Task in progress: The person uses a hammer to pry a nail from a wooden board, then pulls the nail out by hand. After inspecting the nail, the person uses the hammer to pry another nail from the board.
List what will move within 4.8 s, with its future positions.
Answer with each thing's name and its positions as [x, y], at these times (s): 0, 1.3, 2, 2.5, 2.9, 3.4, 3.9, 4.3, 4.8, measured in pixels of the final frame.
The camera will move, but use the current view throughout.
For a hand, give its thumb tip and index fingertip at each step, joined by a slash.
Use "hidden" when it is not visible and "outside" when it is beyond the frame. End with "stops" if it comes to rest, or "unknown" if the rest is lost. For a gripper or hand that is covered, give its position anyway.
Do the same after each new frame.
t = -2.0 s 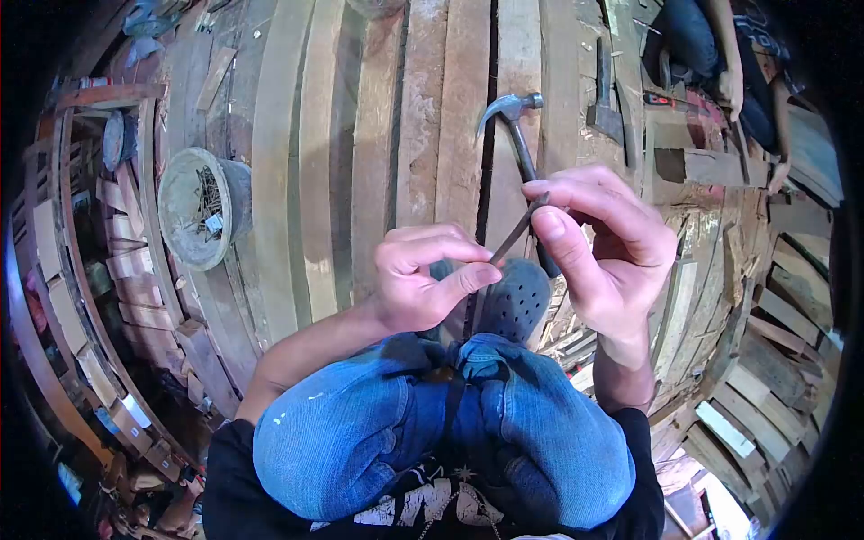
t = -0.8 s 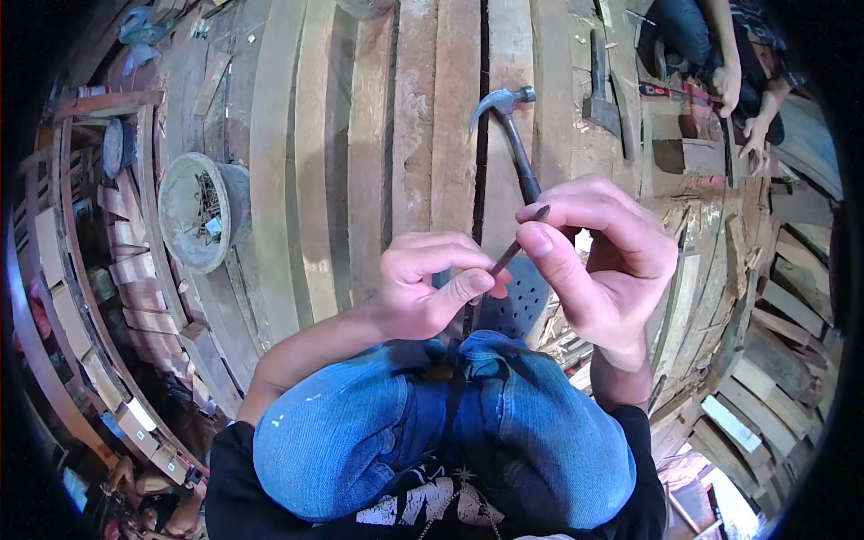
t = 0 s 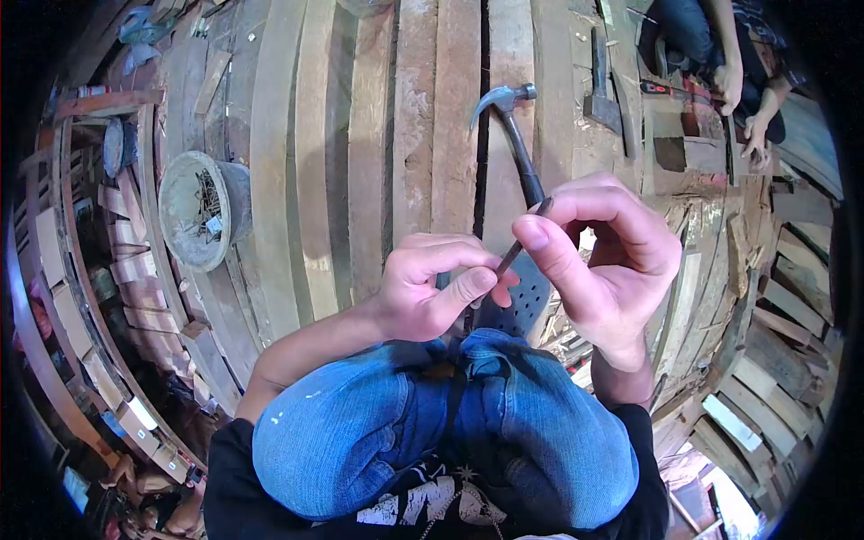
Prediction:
long rusty nail: [514, 250] [514, 228] [518, 238] [518, 235] [503, 226] [465, 249] [428, 280] [390, 267] [447, 229]
left hand: [498, 279]/[510, 279] [490, 261]/[494, 262] [487, 257]/[481, 242] [482, 255]/[473, 235] [467, 234]/[460, 218] [432, 248]/[428, 234] [388, 291]/[380, 279] [355, 284]/[347, 275] [404, 249]/[396, 232]
right hand: [520, 225]/[543, 216] [530, 197]/[565, 164] [543, 232]/[565, 200] [546, 233]/[577, 202] [558, 227]/[579, 207] [515, 258]/[531, 251] [480, 282]/[492, 277] [461, 263]/[453, 249] [566, 238]/[577, 238]

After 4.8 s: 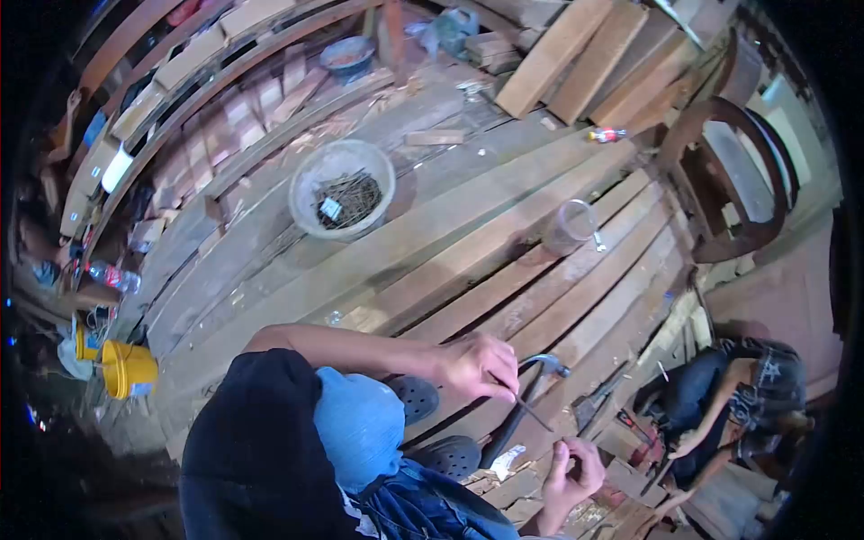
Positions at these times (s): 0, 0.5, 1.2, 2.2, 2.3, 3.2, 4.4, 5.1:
long rusty nail: [529, 409] [720, 367] [688, 387] [684, 394] [684, 392] [672, 375] [679, 380] [677, 383]
left hand: [509, 402]/[512, 394] [708, 369]/[715, 355] [671, 382]/[677, 374] [660, 385]/[677, 373] [658, 383]/[675, 372] [655, 368]/[664, 357] stops
right hand: [561, 442]/[564, 445] [750, 386]/[756, 378] [705, 400]/[713, 397] [700, 412]/[709, 406] [703, 413]/[710, 405] [692, 400]/[698, 391] [702, 413]/[710, 397] [698, 415]/[704, 401]

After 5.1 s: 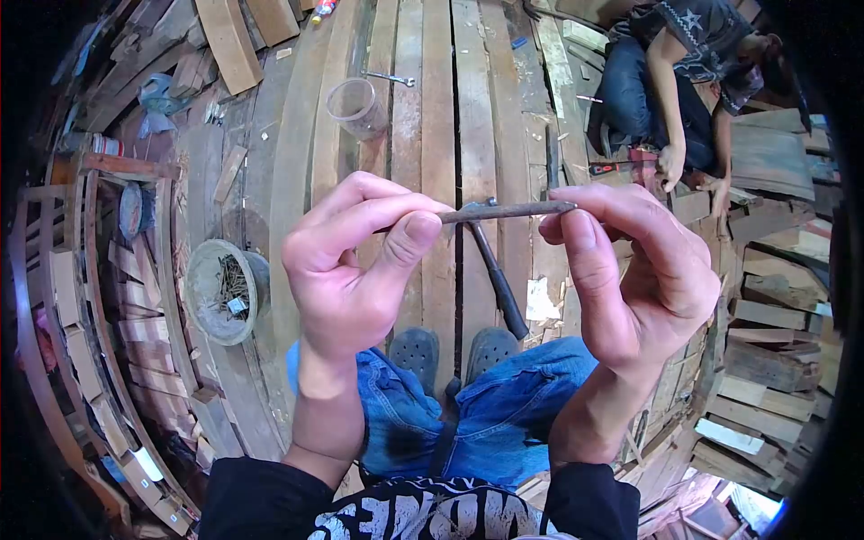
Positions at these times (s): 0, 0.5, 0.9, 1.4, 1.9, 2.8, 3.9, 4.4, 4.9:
long rusty nail: [486, 212] [484, 212] [482, 211] [485, 211] [467, 215] [472, 241] [465, 254] [467, 263] [458, 261]
left hand: [438, 219]/[433, 205] [440, 219]/[434, 206] [437, 215]/[424, 198] [442, 217]/[429, 205] [420, 217]/[407, 213] [438, 233]/[424, 229] [430, 245]/[416, 242] [436, 258]/[419, 245] [431, 258]/[412, 241]
right hand: [580, 218]/[570, 188] [581, 215]/[571, 186] [579, 206]/[572, 188] [584, 206]/[575, 195] [588, 212]/[601, 178] [544, 252]/[576, 229] [569, 269]/[611, 245] [541, 294]/[577, 263] [535, 292]/[570, 266]

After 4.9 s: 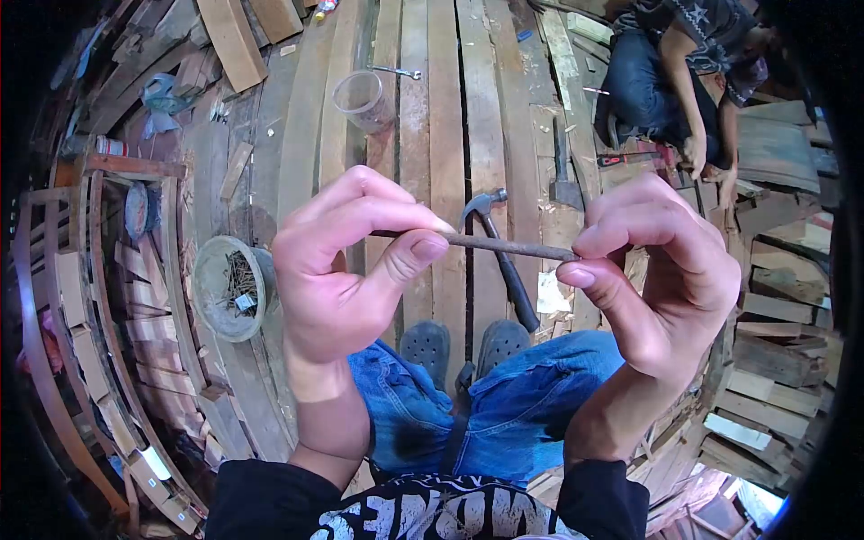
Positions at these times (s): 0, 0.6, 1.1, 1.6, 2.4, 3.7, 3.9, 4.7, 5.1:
long rusty nail: [479, 242] [475, 241] [473, 245] [471, 245] [468, 246] [461, 273] [460, 275] [493, 281] [479, 278]

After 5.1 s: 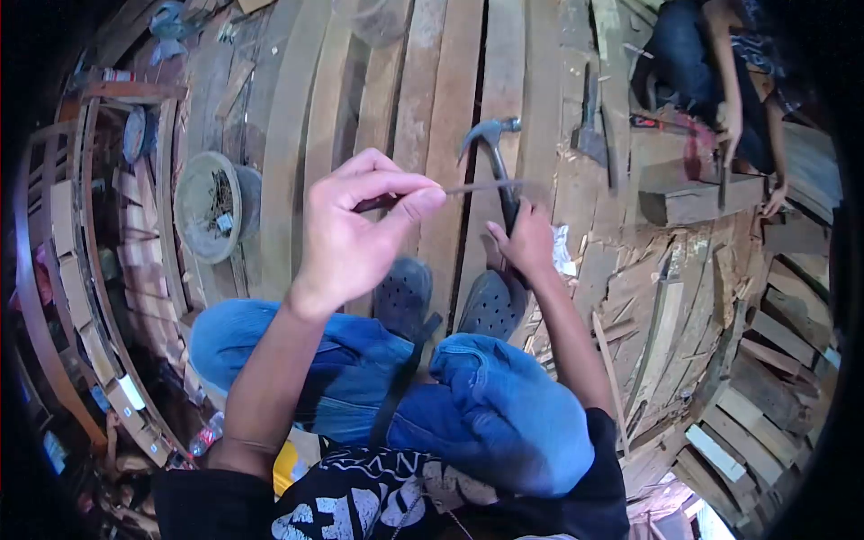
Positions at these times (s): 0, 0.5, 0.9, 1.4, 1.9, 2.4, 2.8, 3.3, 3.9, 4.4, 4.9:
long rusty nail: [456, 189] [470, 224] stops
claw hammer with black handle: [502, 178] [514, 179] [543, 238] [523, 243] [518, 242] stops
left hand: [438, 200]/[435, 186] [464, 225]/[457, 224] stops
right hand: [494, 225]/[525, 204] [516, 199]/[525, 192] [538, 254]/[537, 272] [520, 261]/[524, 270] [512, 260]/[520, 271] stops

